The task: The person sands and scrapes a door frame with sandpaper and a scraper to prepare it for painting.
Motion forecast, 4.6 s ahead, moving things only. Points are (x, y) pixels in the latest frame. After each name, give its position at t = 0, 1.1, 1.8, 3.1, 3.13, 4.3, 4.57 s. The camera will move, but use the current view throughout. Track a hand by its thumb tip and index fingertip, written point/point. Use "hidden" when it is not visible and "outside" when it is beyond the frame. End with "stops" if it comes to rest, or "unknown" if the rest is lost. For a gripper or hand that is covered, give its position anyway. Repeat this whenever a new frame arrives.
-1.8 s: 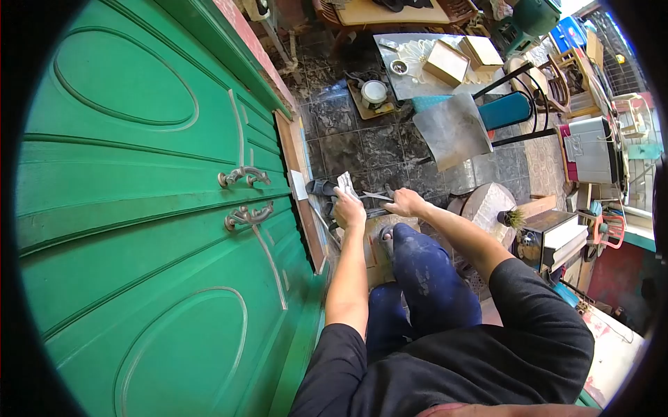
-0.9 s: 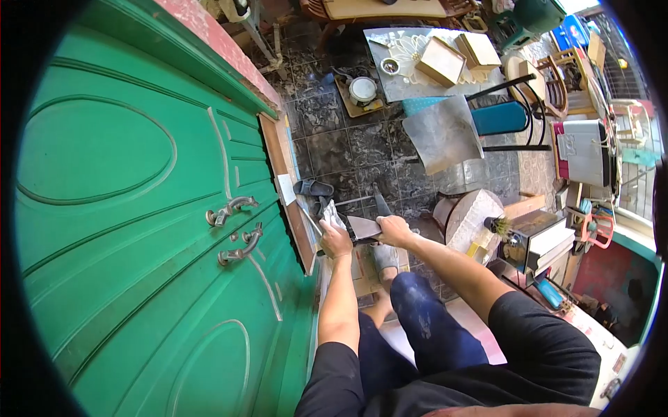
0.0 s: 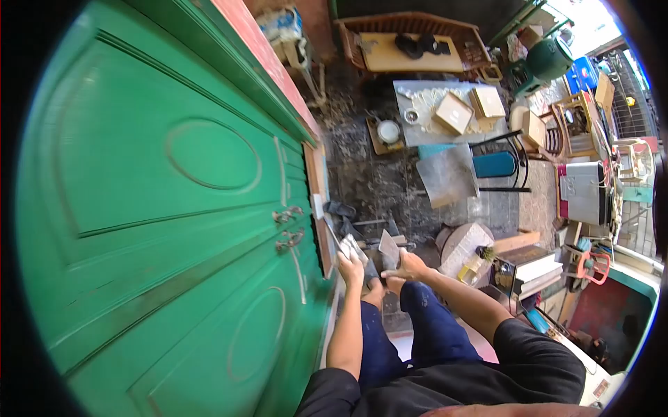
metal scraper with wooden handle: (389, 251) outside hidden hidden hidden hidden hidden
folded worn sandpaper: (352, 249) (253, 416) outside outside outside outside outside
left hand: (350, 249)/(344, 252) outside/(227, 399) outside outside outside outside outside
right hand: (382, 277)/(401, 258) outside unknown

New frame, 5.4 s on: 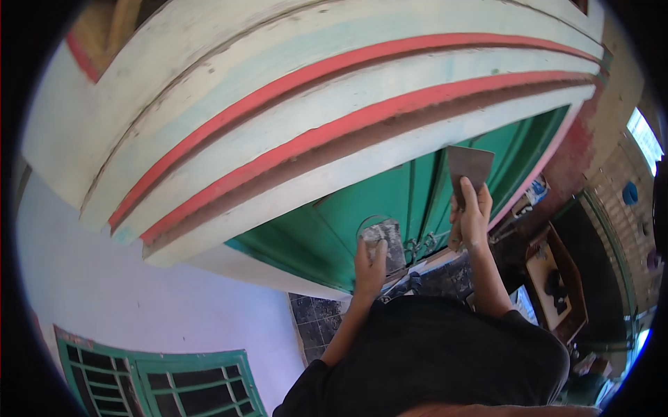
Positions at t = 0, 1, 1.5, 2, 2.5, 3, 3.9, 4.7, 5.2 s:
metal scraper with wooden handle: (469, 174) (390, 225) (407, 203) (374, 215) (351, 216) (358, 216) (395, 212) (413, 153) (401, 124)
folded worn sandpaper: (383, 243) (381, 251) (383, 217) (420, 217) (406, 227) (410, 236) (469, 197) (512, 107) (481, 140)
left hand: (381, 242)/(377, 235) (395, 250)/(374, 234) (401, 249)/(382, 233) (377, 251)/(375, 253) (386, 243)/(365, 254) (393, 244)/(369, 251) (414, 250)/(395, 257) (383, 188)/(391, 165) (381, 149)/(384, 141)
right hand: (466, 178)/(458, 182) (392, 233)/(392, 237) (414, 202)/(399, 209) (426, 212)/(434, 202) (407, 251)/(401, 245) (416, 259)/(413, 240) (468, 196)/(473, 190) (505, 111)/(520, 98) (479, 144)/(488, 126)

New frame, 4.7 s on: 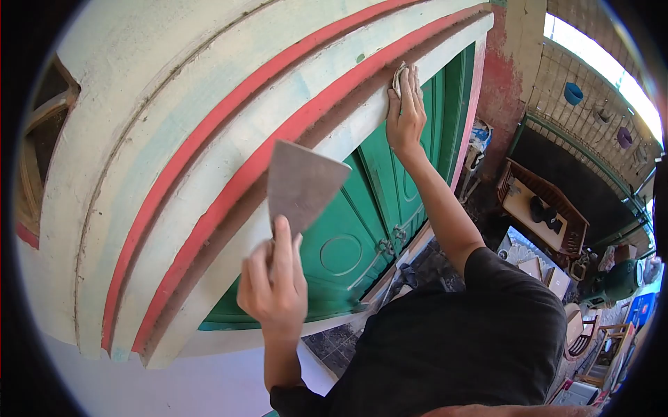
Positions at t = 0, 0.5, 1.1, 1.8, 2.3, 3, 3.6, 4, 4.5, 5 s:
metal scraper with wooden handle: (299, 192) (281, 166) (269, 160) (271, 159) (271, 159) (272, 158) (273, 156) stops
folded worn sandpaper: (401, 80) (384, 130) (418, 72) (399, 106) (401, 106) (396, 102) (389, 115) (380, 128) (371, 133) (368, 136)
left hand: (287, 237)/(279, 217) (273, 200)/(268, 193) (271, 194)/(258, 187) stops
right hand: (395, 89)/(405, 68) (384, 135)/(384, 113) (414, 78)/(421, 59) (399, 110)/(402, 91) (398, 114)/(399, 94) (391, 112)/(391, 90) (386, 123)/(381, 104) (376, 135)/(373, 116) (362, 144)/(367, 120) (370, 146)/(366, 123)

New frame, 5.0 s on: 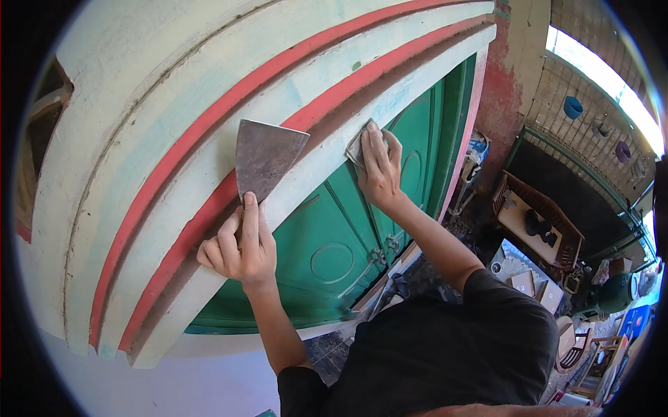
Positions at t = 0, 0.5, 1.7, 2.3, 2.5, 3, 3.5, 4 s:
folded worn sandpaper: (362, 146) (384, 133) (370, 141) (402, 88) (364, 142) (367, 147) (373, 143) (373, 136)
right hand: (364, 156)/(361, 133) (388, 143)/(388, 119) (384, 155)/(384, 120) (401, 118)/(404, 80) (381, 152)/(384, 115) (379, 168)/(373, 131) (377, 158)/(380, 129) (379, 154)/(377, 121)

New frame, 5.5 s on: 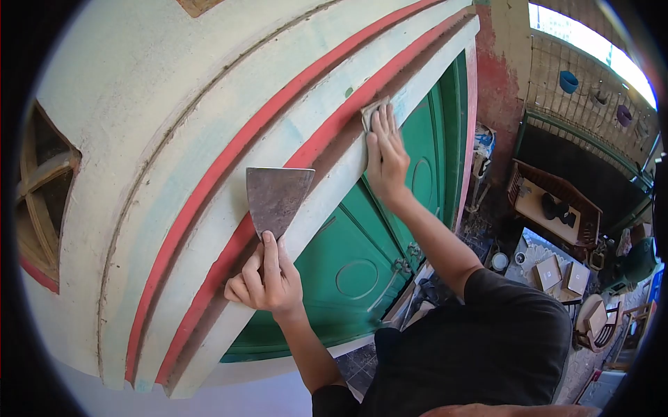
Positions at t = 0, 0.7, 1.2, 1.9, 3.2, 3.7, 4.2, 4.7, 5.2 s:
folded worn sandpaper: (375, 117) (357, 179) (348, 180) (367, 164) (356, 163) (344, 175) (362, 161) (392, 123) (408, 112)
right hand: (365, 137)/(368, 117) (366, 196)/(363, 178) (351, 193)/(344, 182) (365, 177)/(362, 160) (363, 169)/(362, 153) (353, 189)/(340, 178) (371, 172)/(359, 161) (396, 138)/(390, 120) (408, 127)/(404, 108)

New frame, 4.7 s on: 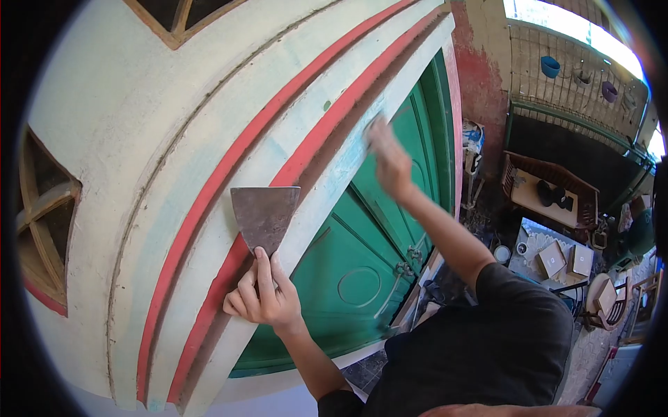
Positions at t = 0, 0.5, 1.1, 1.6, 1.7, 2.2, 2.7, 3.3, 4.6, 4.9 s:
folded worn sandpaper: (374, 130) (388, 117) (398, 113) (408, 93) (405, 94) (403, 96) (409, 80) (390, 96) (393, 104) (414, 71)
right hand: (379, 144)/(371, 127) (389, 132)/(384, 114) (380, 137)/(401, 97) (412, 114)/(408, 80) (415, 110)/(407, 77) (413, 115)/(409, 83) (399, 87)/(408, 72) (384, 111)/(390, 91) (390, 118)/(397, 98) (406, 81)/(411, 70)

